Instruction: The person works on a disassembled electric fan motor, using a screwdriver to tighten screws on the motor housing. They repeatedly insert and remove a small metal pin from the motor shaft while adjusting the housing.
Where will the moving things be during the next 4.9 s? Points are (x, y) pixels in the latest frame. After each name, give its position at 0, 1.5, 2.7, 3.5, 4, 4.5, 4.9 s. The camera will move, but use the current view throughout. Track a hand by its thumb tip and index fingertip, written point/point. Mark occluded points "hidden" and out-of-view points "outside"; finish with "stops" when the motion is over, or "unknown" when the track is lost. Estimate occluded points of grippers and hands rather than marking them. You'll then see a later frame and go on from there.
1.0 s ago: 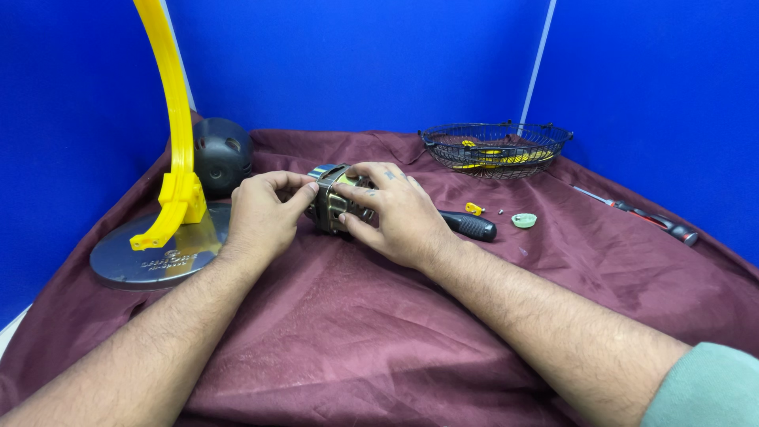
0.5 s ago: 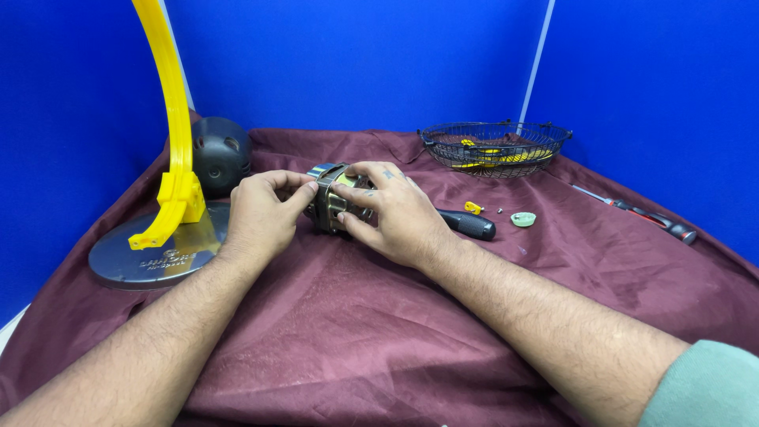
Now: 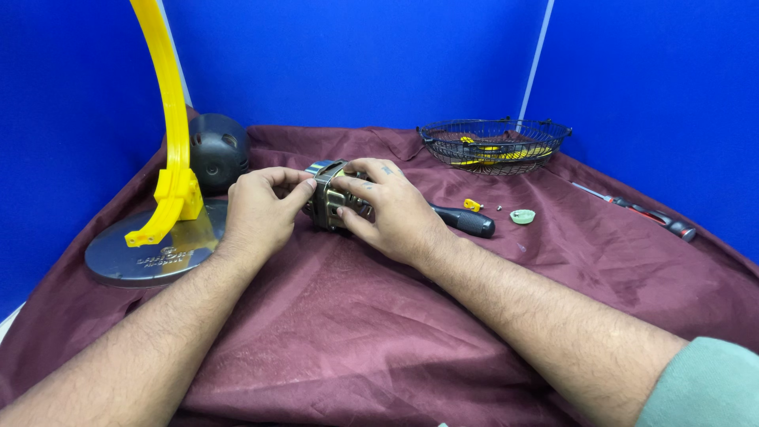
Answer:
large black-handled screwdriver: (447, 216) (432, 169) (420, 199) stops
right hand: (343, 214)/(333, 181) (449, 187)/(442, 161) (444, 223)/(441, 198) (442, 205)/(449, 188) (457, 218)/(461, 190) (461, 219)/(470, 177) (455, 220)/(468, 190)

